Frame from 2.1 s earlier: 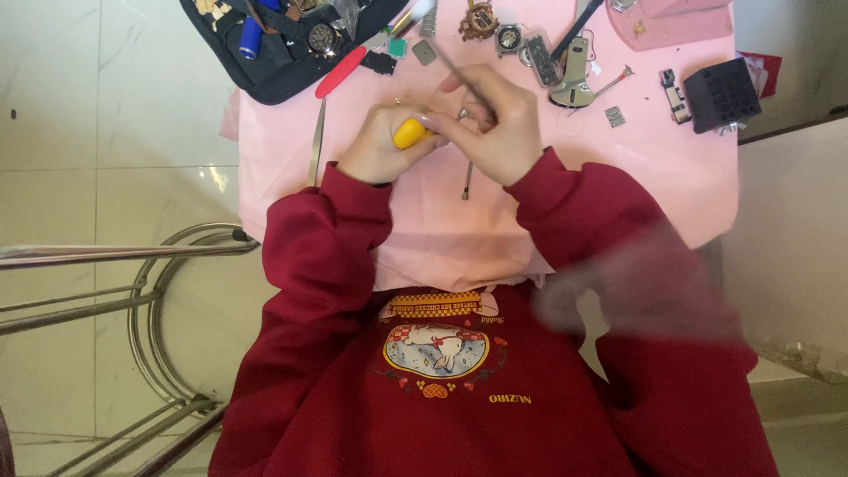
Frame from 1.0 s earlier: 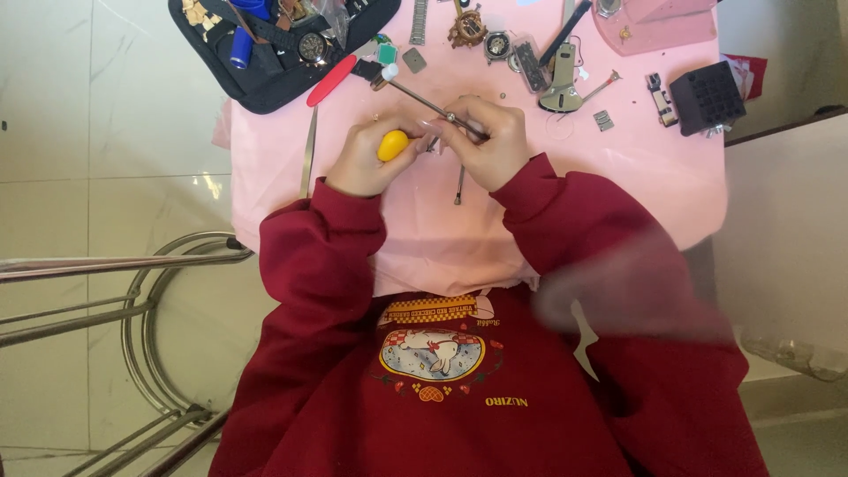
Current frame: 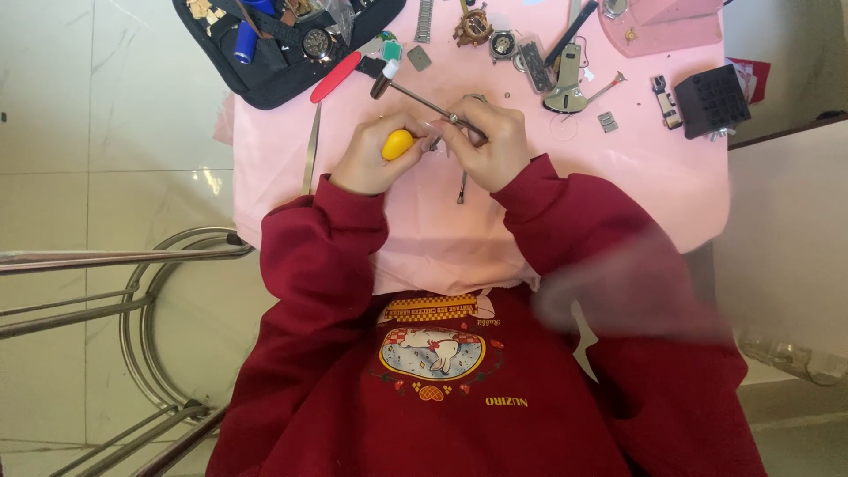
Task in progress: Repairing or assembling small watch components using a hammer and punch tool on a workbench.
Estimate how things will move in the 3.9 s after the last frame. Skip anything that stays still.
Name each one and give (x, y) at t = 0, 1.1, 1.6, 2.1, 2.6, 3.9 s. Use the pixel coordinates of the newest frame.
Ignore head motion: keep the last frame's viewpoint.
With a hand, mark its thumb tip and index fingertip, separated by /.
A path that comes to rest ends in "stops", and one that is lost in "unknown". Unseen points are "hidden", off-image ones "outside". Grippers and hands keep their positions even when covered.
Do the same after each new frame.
small watchmaker's hammer: (429, 105) (420, 113) (419, 110) (452, 97) (506, 136) (502, 139)
left hand: (432, 142)/(429, 139) (430, 143)/(426, 137) (435, 153)/(431, 139) (452, 137)/(438, 141) stops
right hand: (437, 121)/(445, 131) (431, 123)/(436, 123) (432, 121)/(436, 121) (443, 118)/(452, 111) (526, 143)/(512, 144) (530, 142)/(516, 151)

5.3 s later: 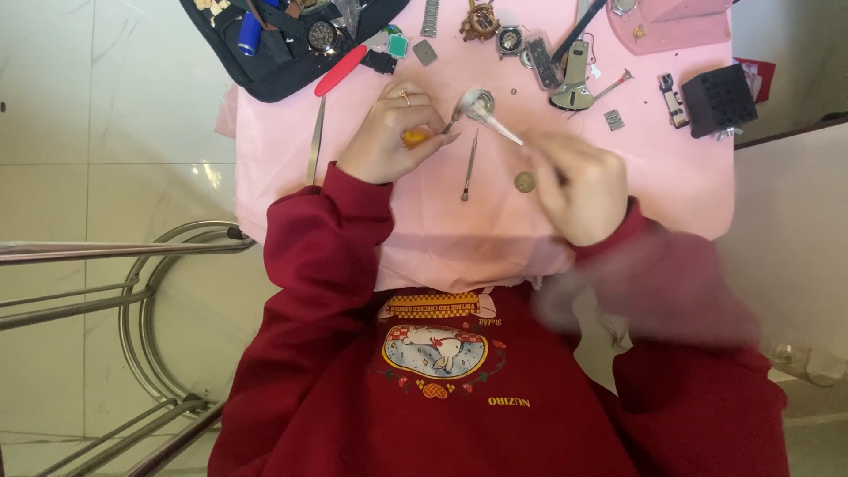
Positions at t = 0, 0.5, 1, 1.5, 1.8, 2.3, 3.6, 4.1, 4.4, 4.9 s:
small watchmaker's hammer: (513, 136) (509, 140) (512, 137) (512, 124) (509, 129) (541, 154) (563, 169) stops
left hand: (458, 133)/(437, 138) (458, 133)/(437, 139) (458, 132)/(436, 138) (458, 133)/(437, 139) (457, 133)/(433, 138) (447, 137)/(436, 135) (440, 124)/(453, 79) (433, 124)/(449, 106) (428, 125)/(446, 112) (433, 127)/(444, 124)
right hand: (539, 137)/(529, 130) (538, 138)/(528, 137) (527, 150)/(517, 158) (524, 149)/(511, 147) (515, 151)/(503, 145) (549, 162)/(545, 152) (460, 113)/(452, 118) (465, 117)/(459, 115) (474, 116)/(467, 121) (474, 117)/(468, 118)

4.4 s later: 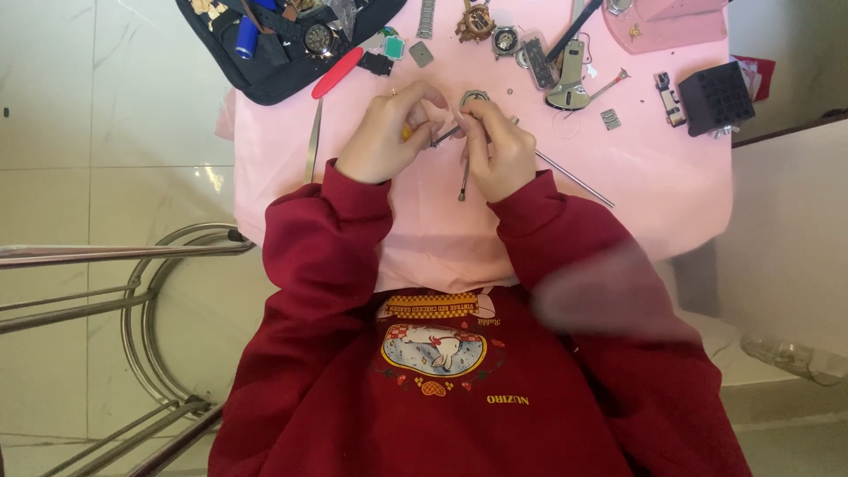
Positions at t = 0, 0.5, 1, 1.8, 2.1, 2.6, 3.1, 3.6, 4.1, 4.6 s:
thin steel screwdriver punch: (448, 134) (450, 133) (450, 133) (448, 134) (450, 131) (445, 133) (445, 142) (445, 123) (440, 144) (438, 165)
left hand: (424, 126)/(442, 113) (430, 128)/(440, 125) (431, 127)/(439, 124) (425, 124)/(434, 120) (422, 123)/(433, 120) (434, 129)/(432, 119) (431, 127)/(429, 121) (429, 129)/(429, 125) (432, 128)/(426, 121) (431, 128)/(422, 119)
right hand: (470, 117)/(463, 122) (470, 118)/(463, 118) (466, 118)/(460, 124) (461, 122)/(458, 123) (467, 112)/(465, 114) (460, 115)/(455, 121) (461, 138)/(452, 136) (456, 92)/(455, 105) (457, 143)/(453, 137) (444, 193)/(435, 181)

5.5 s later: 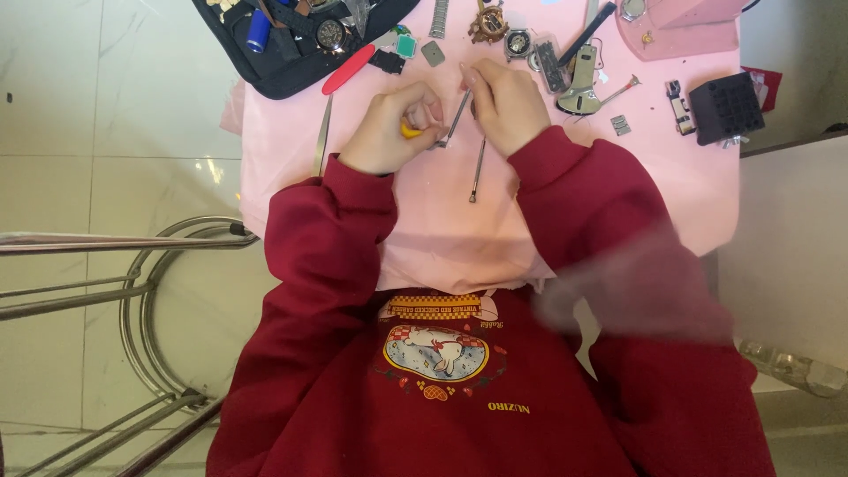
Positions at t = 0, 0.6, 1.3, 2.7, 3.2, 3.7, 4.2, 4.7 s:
thin steel screwdriver punch: (458, 114) (458, 117) (454, 116) (454, 113) (451, 116) (465, 118) (460, 104) (441, 138)
left hand: (442, 129)/(435, 122) (442, 127)/(434, 119) (441, 127)/(432, 117) (441, 128)/(433, 117) (439, 127)/(433, 115) (443, 127)/(430, 115) (430, 107)/(413, 104) (425, 100)/(409, 92)
right hand: (468, 68)/(465, 94) (468, 77)/(461, 100) (464, 83)/(458, 100) (463, 73)/(458, 92) (458, 83)/(448, 87) (471, 95)/(472, 100) (466, 99)/(466, 99) (428, 167)/(429, 134)

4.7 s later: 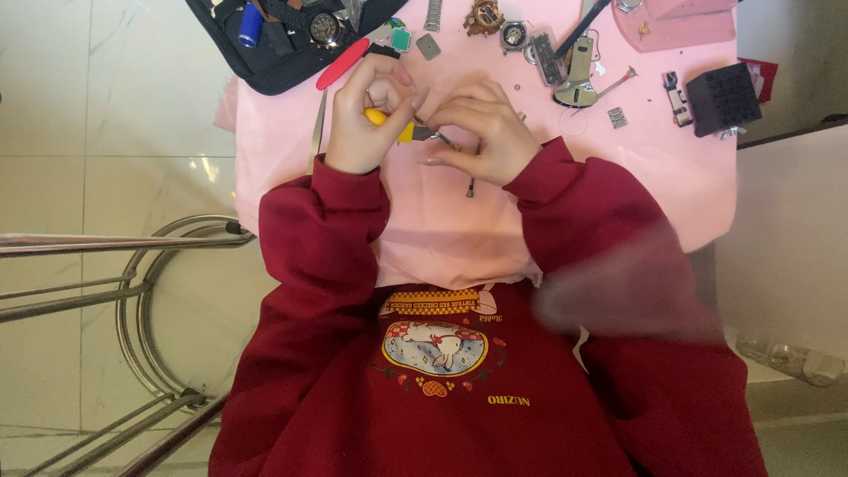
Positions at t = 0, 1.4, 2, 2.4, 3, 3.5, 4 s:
yellow case opener knife: (398, 127) (403, 139) (402, 144) (392, 137) (412, 107) (453, 75) (474, 51)
left hand: (421, 95)/(405, 87) (446, 121)/(436, 117) (411, 96)/(411, 103) (378, 69)/(376, 75) (399, 136)/(380, 121) (439, 158)/(429, 144) (440, 153)/(422, 158)
right hand: (424, 163)/(425, 130) (436, 132)/(440, 130) (417, 149)/(428, 136) (401, 163)/(399, 152) (412, 113)/(395, 88) (436, 82)/(439, 48) (453, 49)/(476, 26)

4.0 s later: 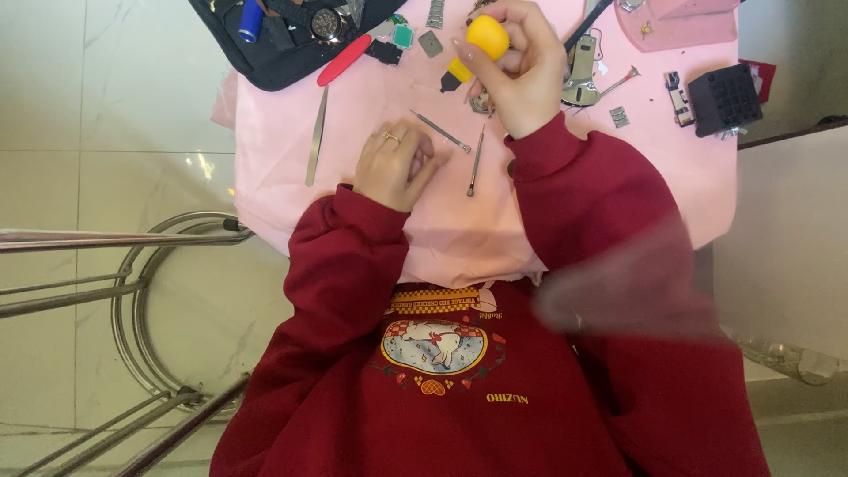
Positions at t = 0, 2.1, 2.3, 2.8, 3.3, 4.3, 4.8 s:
yellow case opener knife: (478, 48) (713, 125) (718, 135) (689, 169) (685, 171) (537, 179) (535, 209)
short metal watch band segment: (619, 117) (619, 117) (619, 117) (619, 117) (564, 133) (441, 170) (446, 171)
right hand: (457, 46)/(480, 22) (739, 117)/(757, 110) (752, 124)/(774, 120) (702, 149)/(716, 138) (695, 150)/(703, 145) (521, 170)/(538, 153) (512, 184)/(529, 187)

